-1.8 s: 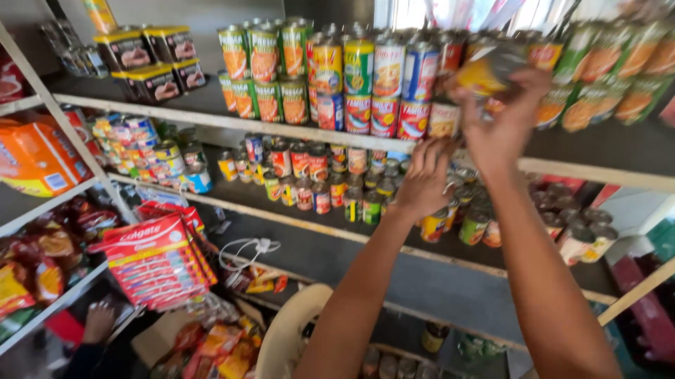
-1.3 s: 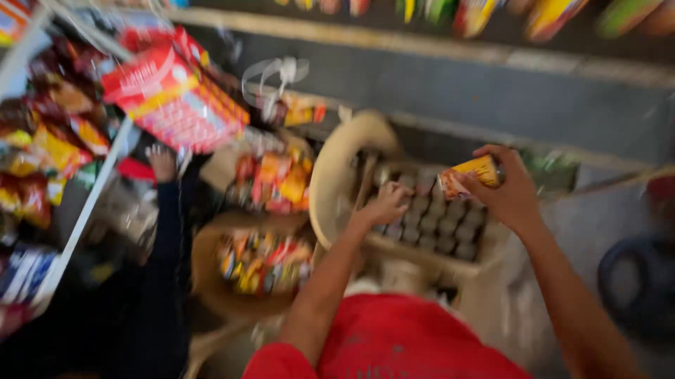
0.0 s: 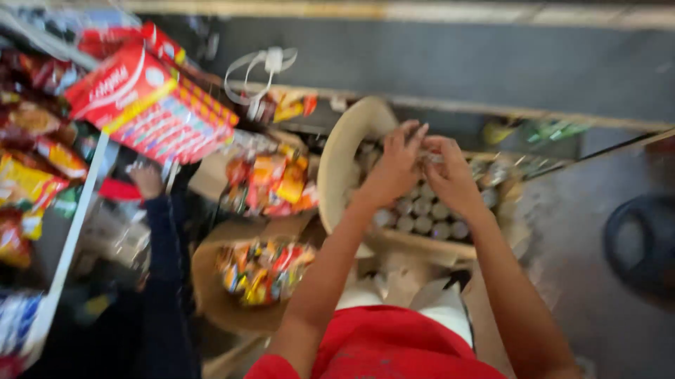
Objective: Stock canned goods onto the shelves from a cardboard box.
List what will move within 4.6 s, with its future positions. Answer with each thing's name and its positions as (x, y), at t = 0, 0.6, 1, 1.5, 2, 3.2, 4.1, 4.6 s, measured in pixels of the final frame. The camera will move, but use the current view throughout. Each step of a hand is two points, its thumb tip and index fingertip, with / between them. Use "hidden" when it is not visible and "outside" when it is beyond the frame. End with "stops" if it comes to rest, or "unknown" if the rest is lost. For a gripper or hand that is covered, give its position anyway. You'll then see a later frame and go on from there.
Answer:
white can with green lid: hidden hidden hidden (560, 86) (432, 205) (414, 202) stops
left hand: (416, 164)/(420, 128) outside outside (438, 126)/(460, 98) (395, 207)/(386, 185) (391, 208)/(384, 190) outside outside

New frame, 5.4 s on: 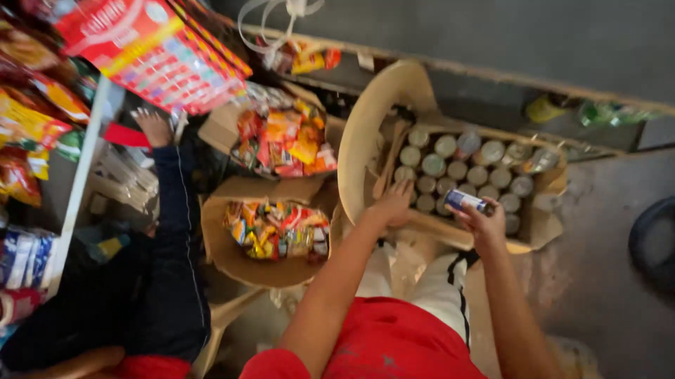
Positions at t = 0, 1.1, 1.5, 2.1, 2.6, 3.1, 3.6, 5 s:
blue and white can: (467, 202) (445, 185) hidden hidden hidden hidden hidden hidden
red Family's sardine can: hidden hidden hidden hidden hidden (600, 175) (471, 222) hidden
left hand: (413, 212)/(411, 180) (415, 208)/(410, 175) (518, 111)/(537, 38) unknown
right hand: (465, 204)/(480, 194) (439, 190)/(458, 175) (526, 103)/(568, 54) unknown

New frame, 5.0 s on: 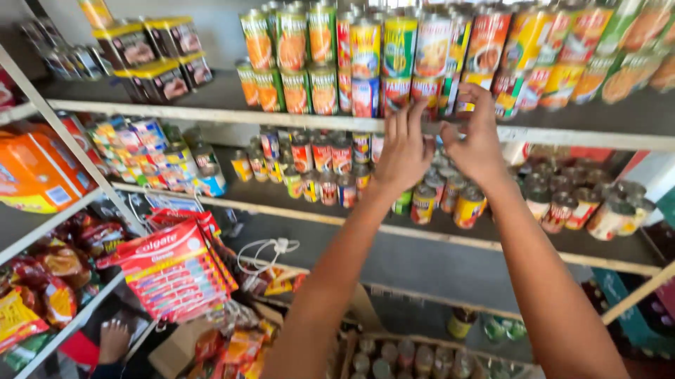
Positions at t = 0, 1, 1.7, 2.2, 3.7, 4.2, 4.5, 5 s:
white can with green lid: (432, 46) (481, 178) (417, 365) (392, 341) stops
red Family's sardine can: (425, 95) (425, 95) hidden hidden (422, 107) (430, 106) (438, 125) (427, 332)
left hand: (429, 140)/(430, 101) (414, 181)/(406, 142) outside/(381, 378) outside/(379, 371) (419, 162)/(417, 127) (419, 163)/(417, 125) (406, 181)/(408, 140) (378, 377)/(381, 346)
right hand: (444, 126)/(461, 88) (470, 188)/(527, 175) outside/(423, 361) outside/(402, 354) (420, 106)/(456, 86) (425, 114)/(465, 96) (444, 133)/(495, 119) (429, 348)/(442, 322)

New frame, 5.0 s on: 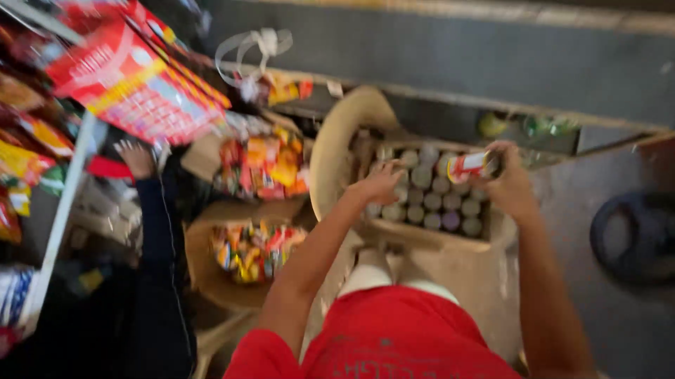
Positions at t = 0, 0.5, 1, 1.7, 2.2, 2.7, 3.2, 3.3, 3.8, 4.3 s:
red Family's sardine can: (472, 165) (443, 194) hidden hidden hidden hidden hidden hidden hidden hidden
green Mega can with yellow lid: hidden hidden hidden hidden hidden (560, 48) (468, 219) (464, 217) (449, 192) (449, 192)
left hand: (399, 199)/(403, 170) (418, 222)/(426, 196) (425, 177)/(436, 144) outside outside (426, 58)/outside (427, 233)/(435, 211) (431, 236)/(440, 210) (434, 216)/(437, 184) (436, 128)/(433, 77)
right hand: (466, 177)/(491, 148) (435, 204)/(446, 186) (438, 177)/(442, 158) unknown

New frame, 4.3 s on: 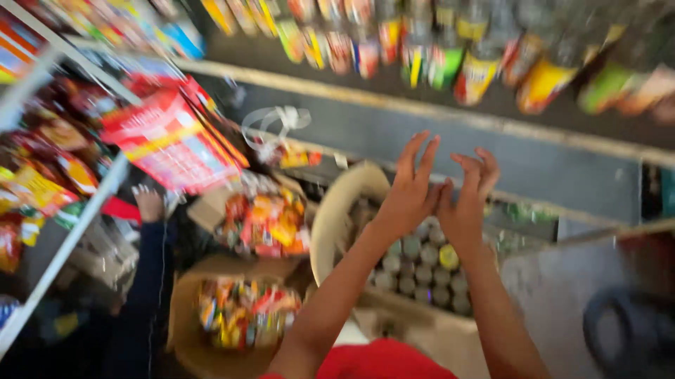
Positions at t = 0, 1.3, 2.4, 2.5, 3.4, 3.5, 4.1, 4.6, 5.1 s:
red Family's sardine can: hidden outside (477, 249) (477, 246) hidden hidden hidden hidden hidden
yellow Wow Ulam can: outside outside outside outside outside outside outside (434, 218) (422, 261)
left hand: (441, 185)/(438, 140) (425, 17)/outside (444, 273)/(452, 246) (444, 271)/(453, 244) outside outside outside (404, 199)/(411, 170) (405, 286)/(396, 257)
right hand: (452, 182)/(457, 158) outside (467, 264)/(482, 243) (467, 263)/(480, 245) outside outside outside (435, 234)/(446, 203) (418, 270)/(429, 262)

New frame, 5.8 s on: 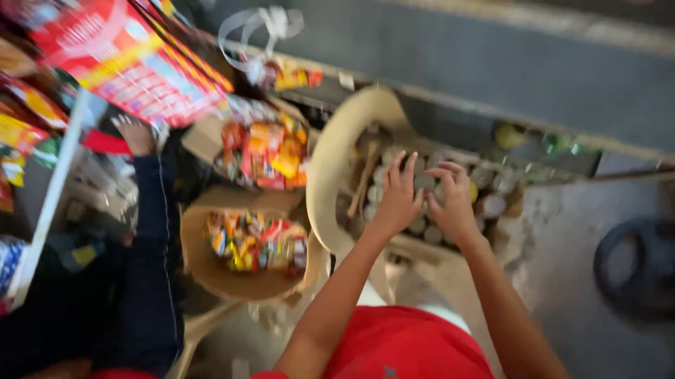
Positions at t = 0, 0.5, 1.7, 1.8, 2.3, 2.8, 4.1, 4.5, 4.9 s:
blue can with red picture: hidden hidden (493, 136) (477, 183) (439, 236) (421, 229) hidden hidden hidden
left hand: (423, 190)/(414, 155) outside (483, 149)/(491, 79) (455, 191)/(466, 148) (407, 248)/(408, 216) (406, 251)/(408, 209) unknown
right hand: (428, 189)/(429, 172) outside (481, 148)/(552, 99) (467, 187)/(507, 159) (428, 238)/(445, 226) (424, 228)/(441, 216) unknown

